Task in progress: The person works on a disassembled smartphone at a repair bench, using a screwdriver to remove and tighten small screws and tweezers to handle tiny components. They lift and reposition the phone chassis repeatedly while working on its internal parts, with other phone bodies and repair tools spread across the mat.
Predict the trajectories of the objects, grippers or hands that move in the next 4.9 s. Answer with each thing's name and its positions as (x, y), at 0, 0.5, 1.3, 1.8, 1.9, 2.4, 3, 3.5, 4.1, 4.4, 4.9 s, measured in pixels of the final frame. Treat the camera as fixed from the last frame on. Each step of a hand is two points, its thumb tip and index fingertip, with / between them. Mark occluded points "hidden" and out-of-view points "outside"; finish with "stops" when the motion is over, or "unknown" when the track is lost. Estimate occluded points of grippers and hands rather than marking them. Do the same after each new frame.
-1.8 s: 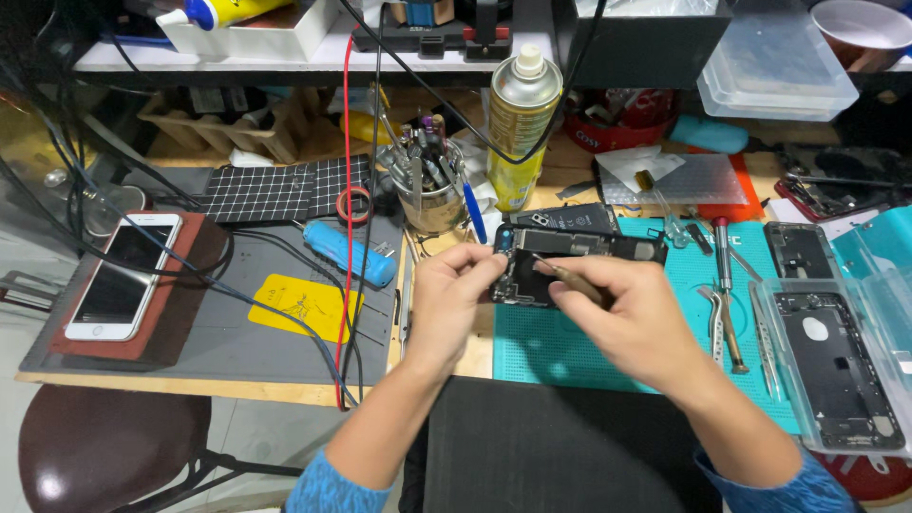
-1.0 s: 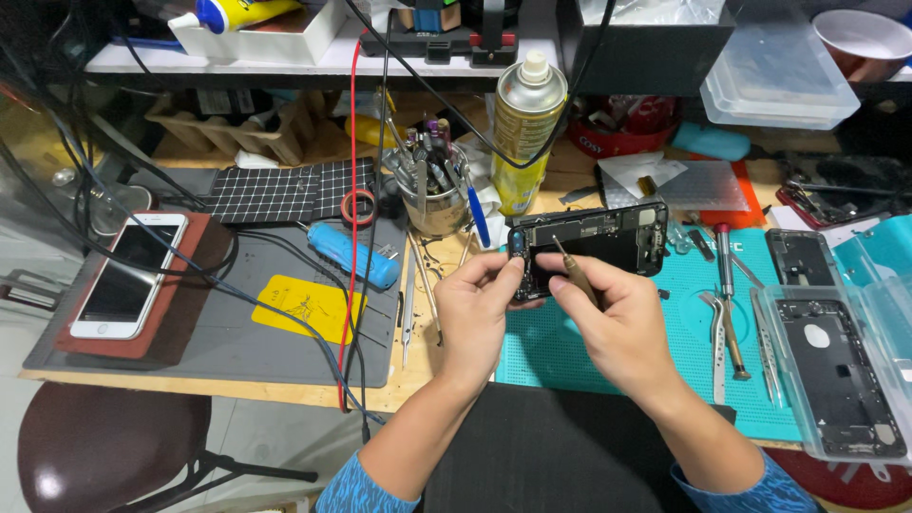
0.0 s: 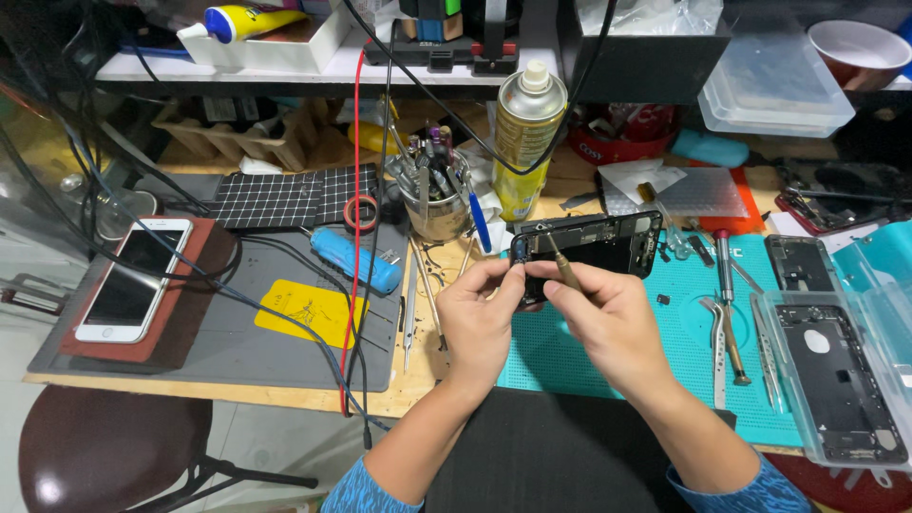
opened black smartphone chassis: (586, 249) (578, 252) (584, 251) (577, 234) (577, 230) (577, 226) (568, 226) (566, 230) (560, 226) (554, 226) (551, 230)
brass screwdriver with blue band: (567, 274) (563, 282) (577, 298) (566, 290) (563, 290) (559, 296) (548, 293) (541, 293) stops
left hand: (518, 269)/(527, 264) (502, 264)/(512, 262) (508, 268)/(517, 261) (516, 269)/(509, 255) (514, 270)/(505, 254) (510, 271)/(503, 255) (503, 273)/(501, 257) (498, 272)/(496, 256) (495, 275)/(491, 254) stops
right hand: (550, 289)/(530, 270) (563, 289)/(555, 257) (559, 296)/(552, 272) (558, 296)/(554, 272) (554, 301)/(551, 275) (549, 304)/(552, 281) (535, 301)/(539, 282) (529, 296)/(538, 278) (524, 304)/(534, 285) (521, 300)/(532, 284) (523, 294)/(530, 283)

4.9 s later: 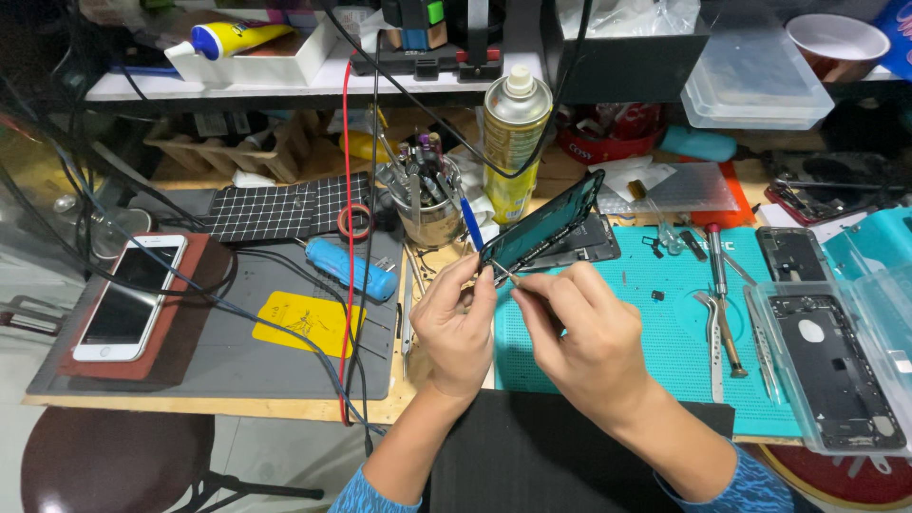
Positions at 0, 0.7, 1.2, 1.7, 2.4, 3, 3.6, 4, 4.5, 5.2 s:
opened black smartphone chassis: (544, 229) (544, 233) (542, 233) (546, 243) (563, 314) (549, 324) (634, 340) (653, 361) (660, 378) (614, 355)
brass screwdriver with blue band: (530, 295) (530, 293) (528, 295) (537, 281) (613, 259) (614, 273) (599, 262) (597, 281) (599, 301) (596, 271)
left hand: (489, 271)/(480, 255) (487, 271)/(478, 254) (487, 274)/(477, 256) (482, 258)/(484, 247) (503, 263)/(520, 256) (509, 272)/(514, 270) (534, 323)/(531, 275) (537, 343)/(532, 324) (539, 363)/(528, 346) (564, 380)/(528, 266)
right hand: (519, 293)/(525, 282) (521, 296)/(522, 281) (519, 293)/(524, 288) (525, 283)/(533, 255) (569, 274)/(576, 272) (568, 293)/(577, 286) (591, 285)/(587, 292) (599, 318)/(593, 321) (596, 334)/(596, 341) (584, 302)/(580, 305)

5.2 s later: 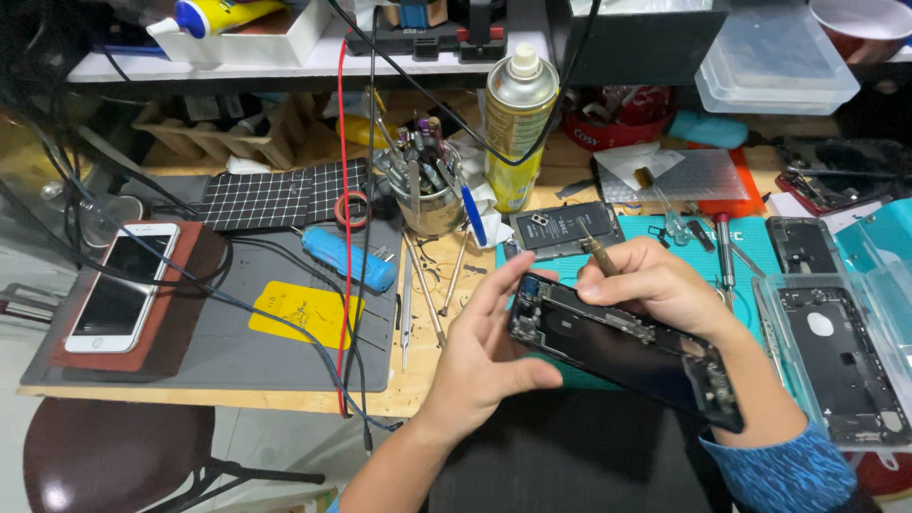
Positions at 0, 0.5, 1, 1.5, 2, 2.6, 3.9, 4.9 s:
opened black smartphone chassis: (621, 349) (567, 305) (561, 308) (550, 303) (551, 310) (548, 313) (553, 319) (567, 346)
brass screwdriver with blue band: (603, 261) (644, 267) (633, 283) (600, 317) (595, 320) (589, 330) (604, 320) (619, 329)
left hand: (571, 377)/(533, 256) (535, 323)/(496, 240) (540, 325)/(495, 247) (545, 335)/(507, 256) (548, 341)/(509, 259) (544, 344)/(511, 265) (547, 347)/(512, 255) (546, 396)/(523, 251)
right hand: (589, 293)/(585, 297) (635, 239)/(608, 216) (577, 293)/(554, 268) (546, 317)/(548, 301) (541, 321)/(541, 301) (542, 327)/(539, 308) (553, 322)/(552, 305) (566, 332)/(568, 323)

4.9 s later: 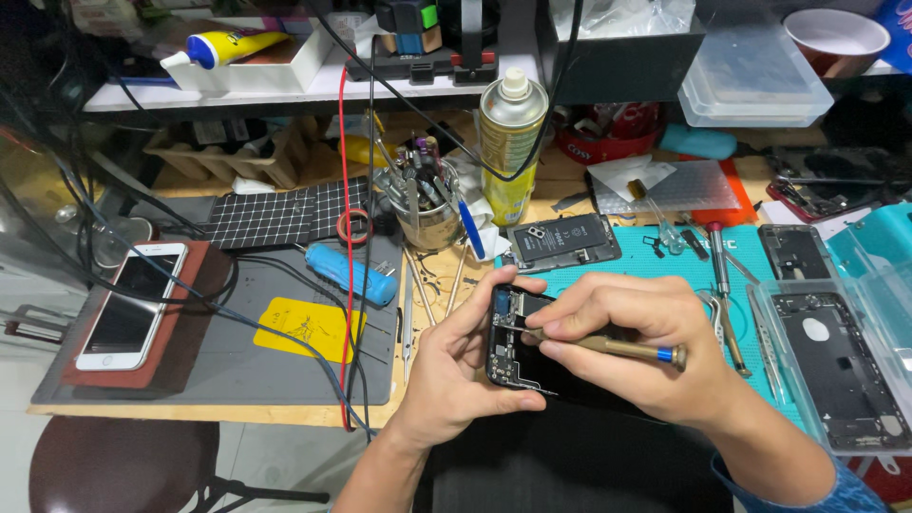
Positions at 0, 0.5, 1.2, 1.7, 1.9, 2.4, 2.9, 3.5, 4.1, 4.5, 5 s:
opened black smartphone chassis: (559, 361) (529, 269) (538, 291) (480, 289) (497, 307) (520, 338) (534, 349) (543, 352) (549, 359) stops
brass screwdriver with blue band: (606, 345) (653, 237) (648, 249) (683, 239) (678, 258) (682, 287) (646, 315) (675, 282) (644, 296) stops
left hand: (539, 411)/(515, 269) (568, 297)/(491, 178) (575, 315)/(541, 221) (451, 221)/(517, 197) (438, 237)/(521, 220) (468, 257)/(572, 266) (533, 289)/(555, 282) (545, 301)/(556, 287) (554, 314)/(558, 302) (554, 315)/(558, 302) (550, 315)/(551, 308)
right hand: (555, 349)/(557, 340) (620, 216)/(584, 230) (591, 261)/(582, 264) (661, 204)/(593, 231) (734, 196)/(631, 257) (632, 278)/(631, 266) (587, 308)/(590, 294) (621, 268)/(599, 257) (570, 314)/(570, 310) (569, 313)/(569, 314) (563, 311)/(568, 315)

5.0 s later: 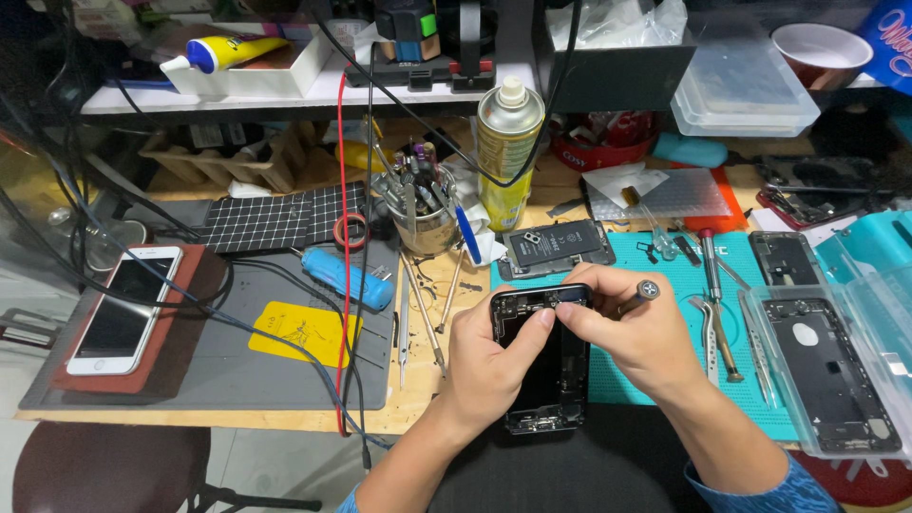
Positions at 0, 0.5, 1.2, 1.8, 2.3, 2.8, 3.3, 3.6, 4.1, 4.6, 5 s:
opened black smartphone chassis: (543, 361) (541, 363) (565, 343) (570, 326) (570, 329) (525, 290) (481, 298) (515, 321) (542, 334) (535, 323) (530, 324)
brass screwdriver with blue band: (636, 296) (624, 303) (640, 291) (662, 301) (662, 293) (685, 275) (793, 290) (834, 310) (823, 338) (812, 365) (804, 387)
left hand: (548, 314)/(549, 308) (546, 316)/(547, 305) (548, 318)/(547, 308) (550, 316)/(555, 299) (551, 318)/(555, 301) (508, 270)/(508, 269) (467, 287)/(498, 256) (500, 276)/(541, 261) (519, 272)/(575, 281) (480, 265)/(564, 274) (464, 268)/(563, 276)
right hand: (561, 311)/(565, 315) (560, 312)/(560, 312) (564, 311)/(563, 273) (568, 309)/(565, 295) (569, 309)/(569, 296) (584, 260)/(584, 231) (714, 243)/(717, 255) (725, 274)/(734, 282) (731, 307)/(756, 299) (748, 314)/(763, 310) (717, 319)/(752, 313)

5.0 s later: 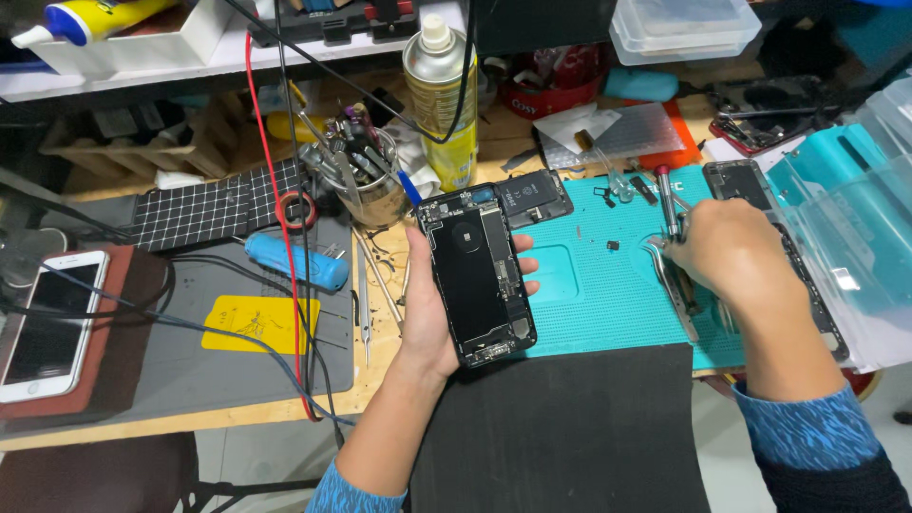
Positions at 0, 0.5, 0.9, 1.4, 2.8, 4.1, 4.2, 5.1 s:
opened black smartphone chassis: (477, 276) (475, 277) (472, 278) (414, 276) (445, 230) (377, 218) (346, 213) (264, 303)
brass screwdriver with flared cap: (684, 285) (684, 285) (694, 275) (660, 224) (697, 156) (594, 200) (552, 224) (412, 277)
left hand: (403, 227)/(507, 223) (400, 230)/(508, 223) (401, 230)/(503, 229) (348, 261)/(406, 231) (433, 272)/(376, 194) (361, 263)/(289, 190) (330, 261)/(254, 206) (168, 288)/(214, 234)
right hand: (669, 251)/(702, 242) (674, 266)/(703, 261) (674, 249)/(704, 252) (662, 208)/(629, 194) (688, 157)/(663, 167) (564, 207)/(578, 226) (525, 237)/(533, 236) (415, 285)/(414, 276)

